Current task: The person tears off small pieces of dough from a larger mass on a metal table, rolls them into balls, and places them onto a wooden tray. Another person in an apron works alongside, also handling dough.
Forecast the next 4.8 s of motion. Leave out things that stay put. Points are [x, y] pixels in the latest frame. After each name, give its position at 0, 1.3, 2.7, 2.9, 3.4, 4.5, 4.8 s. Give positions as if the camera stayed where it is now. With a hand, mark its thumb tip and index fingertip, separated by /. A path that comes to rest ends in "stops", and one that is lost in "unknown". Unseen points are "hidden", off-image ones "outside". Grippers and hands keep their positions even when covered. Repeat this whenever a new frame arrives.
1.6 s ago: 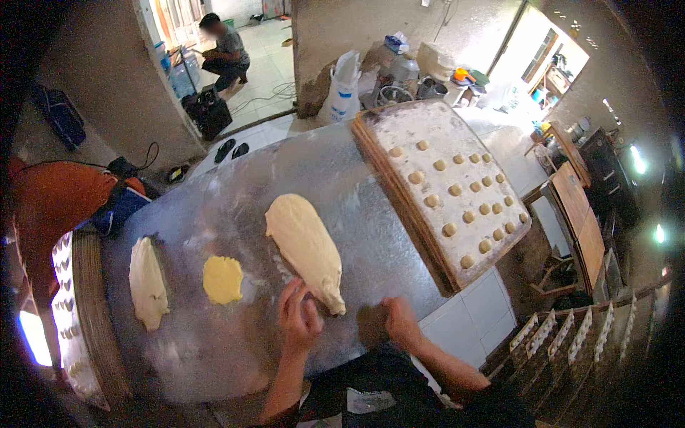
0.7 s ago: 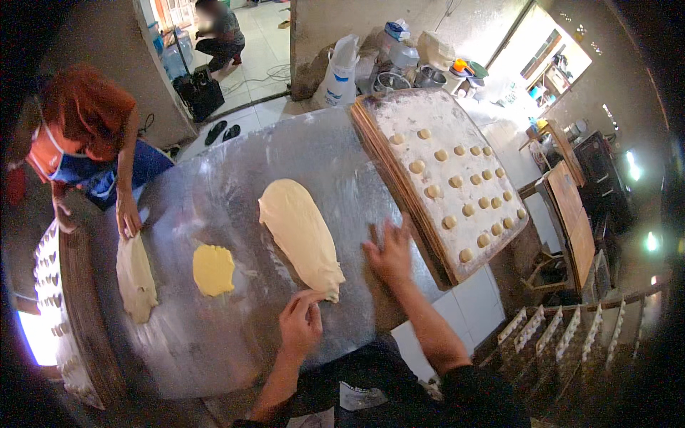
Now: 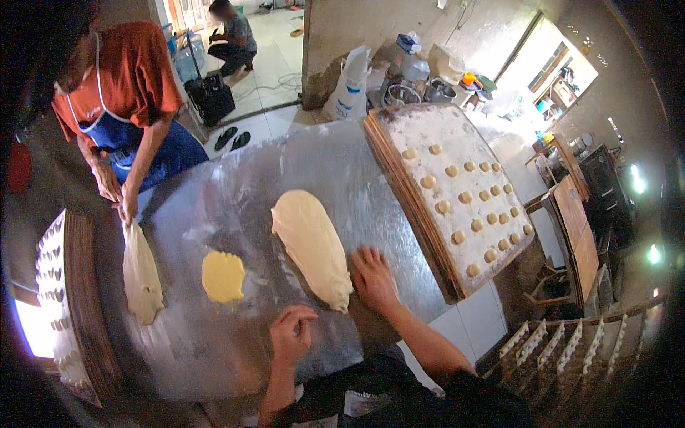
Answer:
large oblong dough mass: [311, 246] [305, 246] [313, 249] [313, 249] [313, 249] [323, 235] [315, 245]
small dough ball: [371, 278] [434, 157] [400, 135] stops
small dough ball: hidden hidden [386, 270] [408, 274] [381, 289] [455, 110] [425, 134]
left hand: [300, 314]/[309, 313] [342, 315]/[323, 310] [358, 333]/[363, 321] [329, 328]/[333, 318] [318, 321]/[323, 315] [347, 295]/[324, 289] [341, 312]/[325, 302]
right hand: [352, 274]/[355, 253] [427, 164]/[430, 161] [375, 282]/[382, 261] [387, 268]/[394, 251] [368, 283]/[369, 265] [447, 104]/[451, 94] [394, 270]/[386, 273]

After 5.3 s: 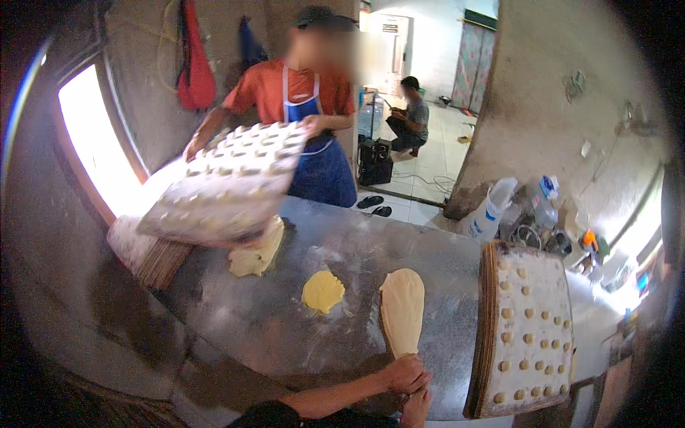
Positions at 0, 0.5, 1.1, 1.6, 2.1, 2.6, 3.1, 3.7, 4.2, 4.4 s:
large oblong dough mass: [402, 310] [402, 308] [402, 308] [402, 308] [402, 308] [394, 303] [377, 316] [404, 313] stops
small dough ball: hidden [439, 353] [444, 362] [419, 373] [438, 355] [487, 300] [500, 243] stops
small dough ball: hidden hidden hidden hidden hidden hidden hidden hidden [442, 362] [421, 395]
left hand: [426, 381]/[423, 373] [396, 384]/[417, 374] [375, 369]/[383, 367] [365, 363]/[371, 362] [370, 354]/[375, 350] [396, 351]/[381, 336] [373, 372]/[359, 364] [431, 397]/[434, 388] [415, 383]/[422, 373] [418, 388]/[423, 376]
right hand: [405, 387]/[402, 386] [428, 343]/[442, 330] [427, 348]/[445, 337] [409, 359]/[420, 346] [429, 340]/[442, 329] [480, 300]/[482, 301] [496, 281]/[502, 275] [409, 383]/[401, 383] [429, 359]/[444, 343] [417, 389]/[424, 375]

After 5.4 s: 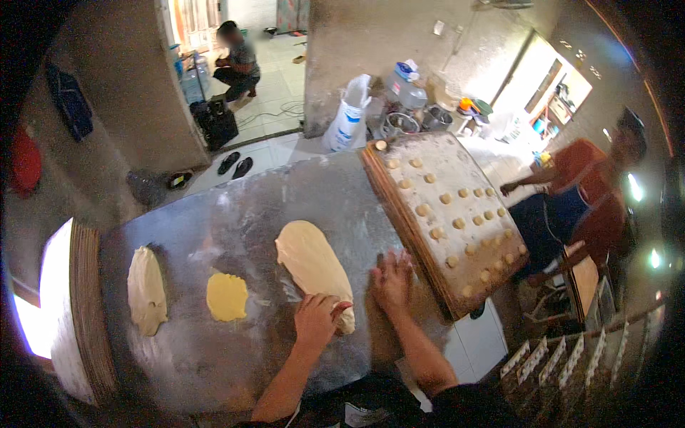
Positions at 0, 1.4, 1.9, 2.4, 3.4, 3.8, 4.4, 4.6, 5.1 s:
small dough ball: [392, 286] [377, 297] [428, 125] [404, 143] stops
small dough ball: hidden hidden hidden hidden [390, 338] [396, 310] [393, 302] [387, 313] [471, 173]
left hand: [347, 306]/[337, 301] [329, 334]/[307, 328] [338, 320]/[316, 312] [378, 348]/[360, 331] [332, 343]/[336, 335] [328, 336]/[327, 329] [323, 337]/[321, 332] [326, 335]/[306, 322] [329, 322]/[315, 311]
right hand: [375, 282]/[382, 263] [379, 294]/[385, 276] [433, 126]/[435, 119] [341, 318]/[329, 330] [374, 327]/[378, 306] [373, 304]/[378, 284] [371, 303]/[371, 283] [374, 304]/[383, 284] [455, 172]/[467, 156]

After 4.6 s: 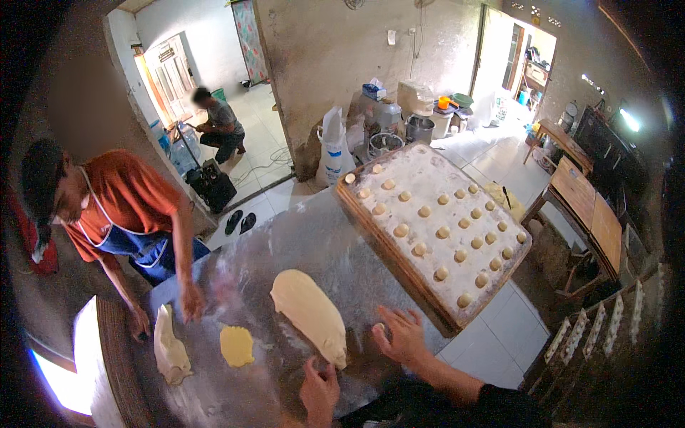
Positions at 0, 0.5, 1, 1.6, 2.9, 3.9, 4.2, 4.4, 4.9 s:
large oblong dough mass: [309, 314] [322, 296] [318, 303] [317, 304] [313, 310] [317, 309] [315, 311] [307, 314] [314, 313]
small dough ball: [390, 336] [449, 179] [430, 187] stops
small dough ball: hidden hidden hidden [395, 328] [391, 351] [398, 312] [385, 323] [395, 266] [444, 179]
left hand: [335, 364]/[314, 354] [339, 352]/[323, 343] [398, 361]/[389, 347] [368, 354]/[371, 348] [339, 340]/[337, 336] [327, 357]/[328, 357] [350, 350]/[325, 346] [341, 357]/[321, 353] [356, 370]/[342, 362]
right hand: [375, 329]/[382, 309] [434, 182]/[443, 162] [356, 347]/[351, 354] [376, 326]/[381, 303] [373, 333]/[372, 320] [378, 312]/[371, 296] [387, 326]/[392, 313] [399, 261]/[399, 256] [401, 309]/[396, 324]

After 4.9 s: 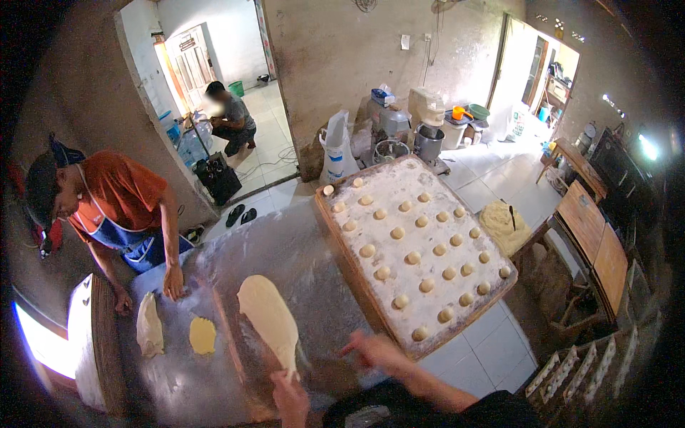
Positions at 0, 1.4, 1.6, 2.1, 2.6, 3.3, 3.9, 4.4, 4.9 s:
small dough ball: hidden [344, 372] [332, 342] [353, 348] [337, 352] [437, 188] stops
small dough ball: hidden hidden hidden hidden hidden hidden hidden [333, 334] [356, 343]
left hand: [301, 379]/[291, 370] [264, 372]/[269, 369] [259, 370]/[265, 370] [260, 368]/[259, 360] [270, 368]/[268, 363] [287, 367]/[270, 359] [336, 373]/[333, 366] [299, 371]/[302, 364] [268, 377]/[272, 373]
right hand: [347, 330]/[342, 343] [327, 358]/[327, 341] [318, 350]/[320, 329] [328, 342]/[330, 323] [325, 344]/[328, 322] [428, 197]/[442, 185] [318, 377]/[321, 377] [315, 342]/[323, 319] [333, 337]/[340, 318]

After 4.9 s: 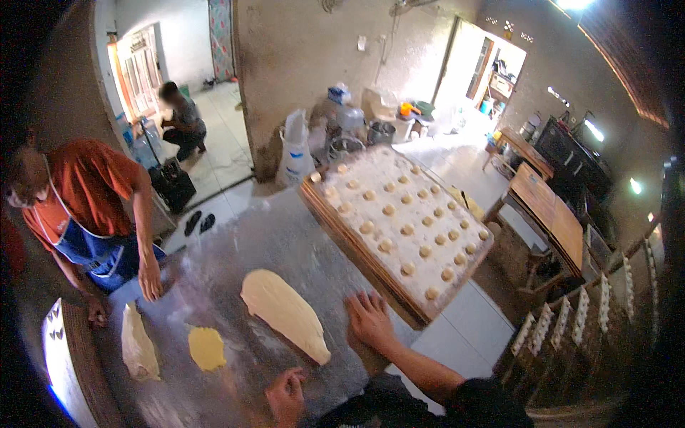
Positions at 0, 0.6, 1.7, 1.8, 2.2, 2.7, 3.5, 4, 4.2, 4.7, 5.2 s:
large oblong dough mass: [285, 312] [285, 312] [297, 299] [288, 308] [288, 304] [289, 308] [284, 311] [288, 309] [288, 309] [279, 317] [287, 310]
small dough ball: [369, 321] [360, 312] [375, 171] stops
small dough ball: hidden hidden hidden hidden [391, 371] [393, 339] [369, 322] [365, 337] [351, 320] [370, 182] [365, 157]
left hand: [295, 375]/[296, 370] [300, 372]/[303, 368] [373, 362]/[356, 349] [372, 363]/[358, 348] [352, 340]/[346, 341] [339, 358]/[337, 356] [313, 338]/[308, 341] [293, 353]/[291, 355] [293, 352]/[292, 356] [323, 355]/[299, 357] [339, 357]/[320, 355]
right hand: [349, 318]/[350, 299] [345, 313]/[341, 294] [324, 333]/[318, 351] [319, 348]/[321, 358] [374, 379]/[374, 366] [374, 341]/[370, 336] [344, 320]/[346, 302] [351, 333]/[347, 321] [332, 315]/[335, 298] [355, 189]/[355, 182] [342, 343]/[340, 350]

